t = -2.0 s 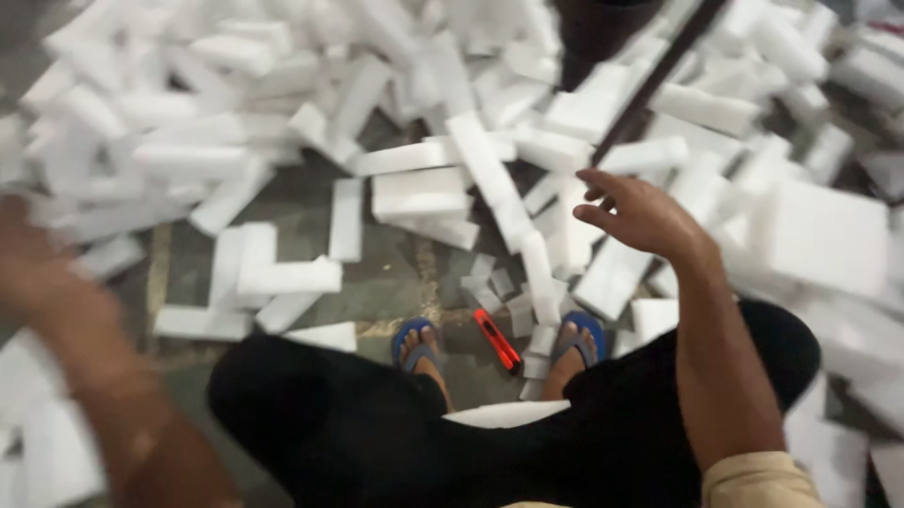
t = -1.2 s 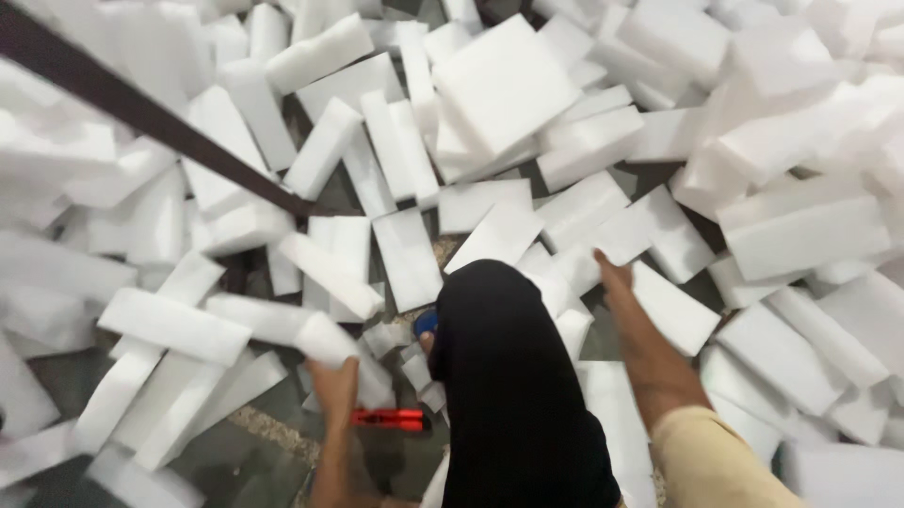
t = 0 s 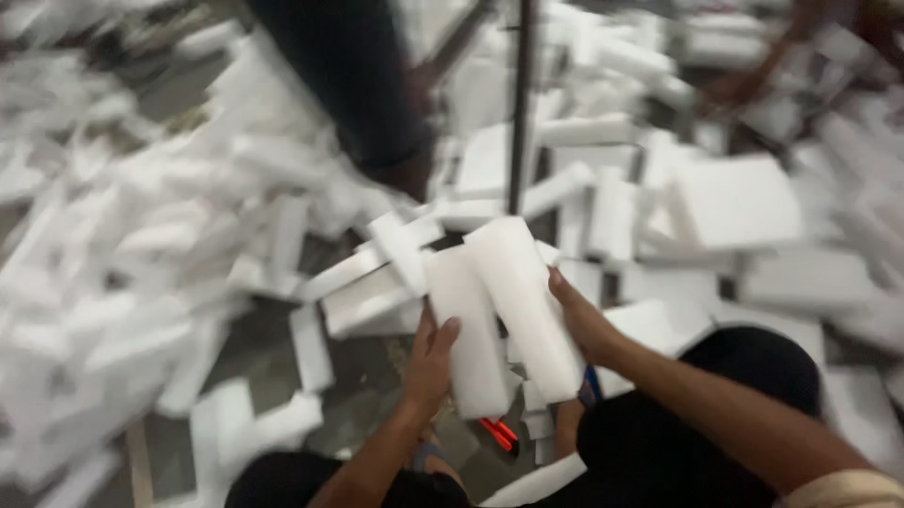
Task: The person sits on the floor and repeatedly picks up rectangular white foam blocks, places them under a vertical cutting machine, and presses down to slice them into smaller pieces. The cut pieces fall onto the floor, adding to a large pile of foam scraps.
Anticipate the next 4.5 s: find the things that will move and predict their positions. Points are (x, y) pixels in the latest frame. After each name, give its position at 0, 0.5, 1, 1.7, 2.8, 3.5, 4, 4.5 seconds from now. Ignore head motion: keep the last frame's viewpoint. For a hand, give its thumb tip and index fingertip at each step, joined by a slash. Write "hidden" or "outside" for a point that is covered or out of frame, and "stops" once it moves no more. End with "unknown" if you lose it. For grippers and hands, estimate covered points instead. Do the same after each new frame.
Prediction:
white foam block: (466, 332) (407, 310) (399, 285) (376, 258) (326, 130) (408, 326) (423, 331) (414, 324)
white foam block: (523, 308) (495, 305) (498, 300) (498, 284) (471, 213) (490, 312) (506, 320) (493, 325)
left hand: (453, 325)/(442, 299) (442, 310)/(406, 279) (448, 301)/(410, 267) (422, 278)/(402, 251) (366, 144)/(344, 116) (447, 312)/(412, 274) (469, 336)/(435, 284) (447, 293)/(436, 272)
right hand: (551, 274)/(531, 272) (490, 303)/(493, 249) (501, 286)/(503, 246) (505, 276)/(507, 243) (453, 134)/(452, 139) (492, 318)/(491, 254) (498, 305)/(492, 245) (479, 287)/(471, 237)

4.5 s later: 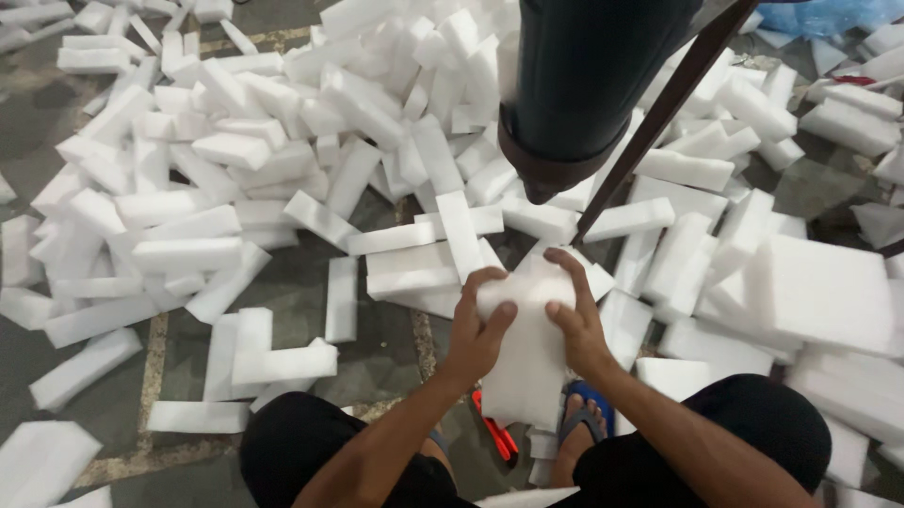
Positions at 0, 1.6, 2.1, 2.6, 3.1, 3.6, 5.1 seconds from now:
white foam block: (459, 234) (459, 234) (459, 234) (477, 268) (463, 301) (482, 309) (499, 337)
white foam block: hidden hidden hidden hidden (782, 402) (743, 444) (547, 333)
right hand: (549, 311)/(551, 254) (553, 318)/(540, 278) (883, 470)/(892, 458) (789, 353)/(821, 363) (832, 415)/(860, 421) (728, 481)/(793, 469) (555, 311)/(569, 260)

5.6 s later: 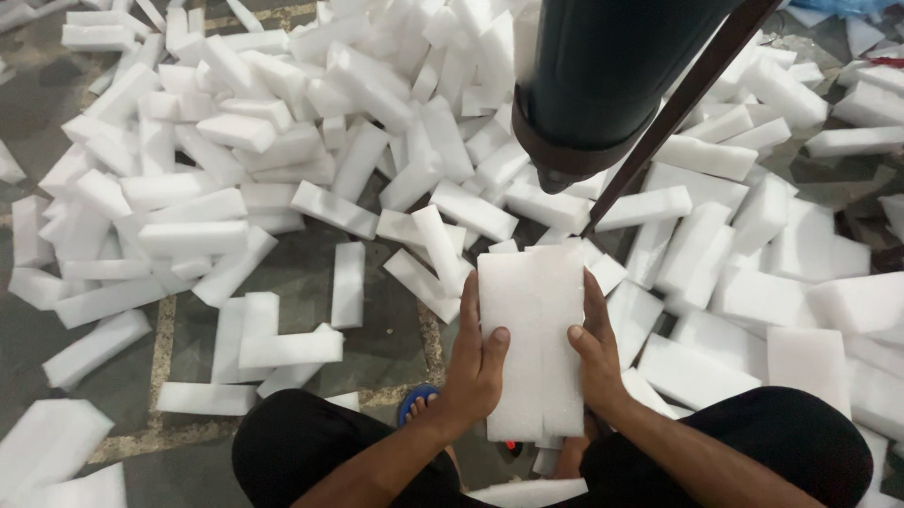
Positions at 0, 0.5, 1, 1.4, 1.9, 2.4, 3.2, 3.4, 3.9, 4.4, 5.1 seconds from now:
white foam block: (510, 346) (507, 312) (497, 182) (486, 132) (513, 249) (517, 345) (443, 300) (428, 355) (407, 372) (415, 367) (419, 362)
white foam block: (561, 341) (572, 304) (574, 226) (562, 211) (565, 252) (566, 341) (476, 277) (433, 322) (402, 345) (410, 341) (415, 337)
orange utility knife: (511, 444) (511, 444) (511, 444) (511, 444) (511, 444) (511, 444) (511, 444) (511, 444) (498, 423) (506, 376) (481, 376)
left hand: (502, 330)/(472, 275) (497, 282)/(473, 237) (495, 142)/(479, 97) (486, 96)/(463, 58) (503, 216)/(473, 174) (518, 348)/(482, 292) (438, 289)/(379, 253) (442, 379)/(461, 299) (426, 384)/(424, 319) (432, 370)/(436, 311) (442, 372)/(438, 313)
right hand: (570, 334)/(586, 272) (595, 294)/(581, 265) (599, 154)/(565, 158) (589, 114)/(555, 120) (593, 215)/(571, 189) (561, 382)/(596, 296) (503, 342)/(506, 270) (481, 368)/(466, 299) (485, 410)/(488, 385) (500, 369)/(509, 347) (491, 406)/(481, 359)

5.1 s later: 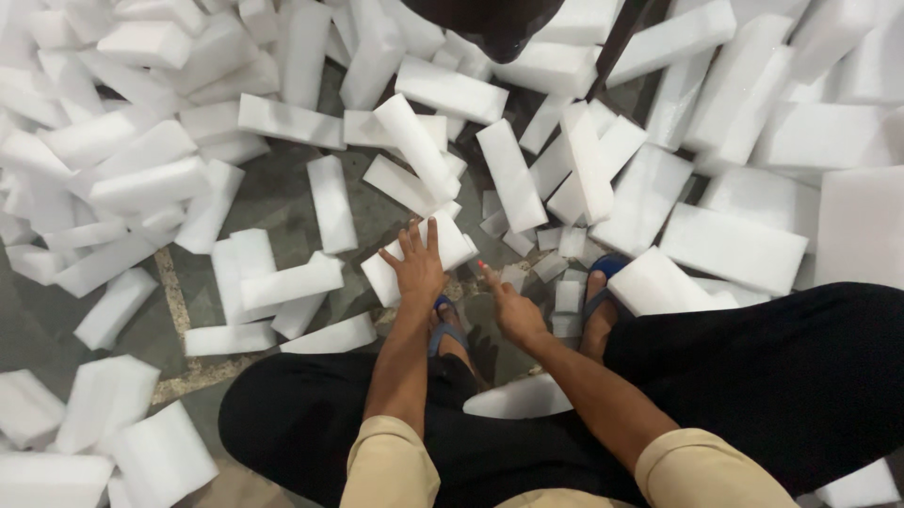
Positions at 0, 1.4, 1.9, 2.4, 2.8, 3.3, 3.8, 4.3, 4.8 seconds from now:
white foam block: (422, 268) (430, 231) (131, 319) hidden hidden hidden hidden hidden hidden
white foam block: (411, 244) (459, 224) (156, 268) hidden hidden hidden hidden hidden hidden
white foam block: (417, 145) (417, 145) (417, 145) (417, 145) (417, 145) (445, 126) (516, 212) (444, 247) (449, 296)
white foam block: (862, 229) (862, 229) (862, 229) (862, 229) (862, 229) (862, 229) (883, 170) (509, 242) (533, 258)
orange utility knife: (487, 274) (506, 289) (507, 319) (515, 311) (522, 316) stops
left hand: (447, 275)/(430, 215) (459, 246)/(397, 170) (142, 326)/outside outside (453, 186)/(424, 148) (448, 154)/(468, 103) (524, 189)/(511, 161) (440, 207)/(406, 158) (462, 252)/(406, 178)
right hand: (501, 303)/(484, 257) (507, 295)/(502, 261) (467, 284)/(473, 263) (481, 282)/(481, 255) (732, 127)/(740, 80) (852, 292)/outside (876, 187)/outside (542, 266)/(561, 178) (544, 259)/(555, 163)

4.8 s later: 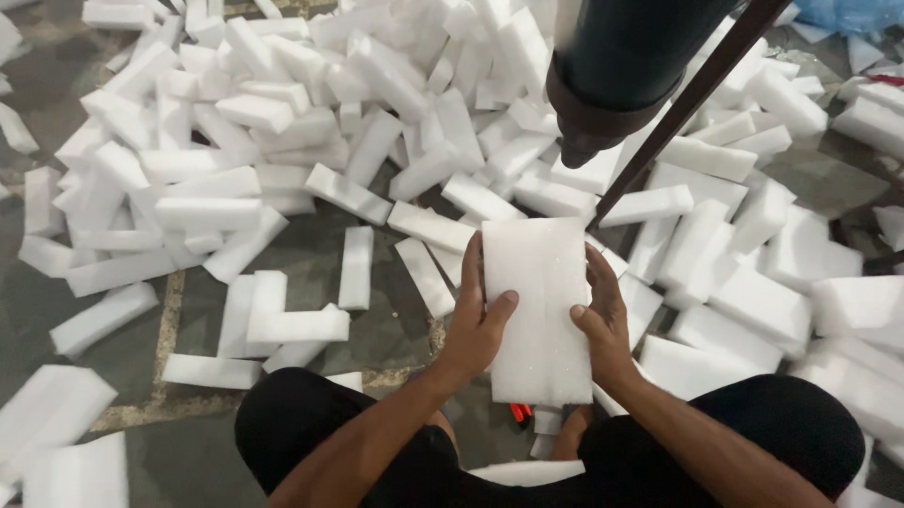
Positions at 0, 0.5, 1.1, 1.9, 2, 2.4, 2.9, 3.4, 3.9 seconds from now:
white foam block: (511, 310) (518, 310) (517, 314) (528, 229) (526, 203) (503, 112) (521, 204) (511, 310) (511, 320)
white foam block: (564, 310) (568, 309) (569, 316) (592, 246) (587, 232) (570, 195) (573, 227) (556, 312) (557, 310)
left hand: (511, 294)/(478, 234) (514, 289)/(483, 237) (515, 296)/(484, 240) (519, 181)/(498, 148) (519, 147)/(496, 114) (508, 63)/(489, 37) (516, 162)/(484, 131) (516, 292)/(482, 245) (518, 330)/(485, 277)
right hand: (571, 313)/(583, 250) (575, 312)/(584, 250) (574, 332)/(595, 258) (612, 219)/(575, 219) (609, 186)/(572, 188) (589, 105)/(563, 111) (595, 183)/(571, 169) (558, 328)/(584, 261) (543, 367)/(569, 309)

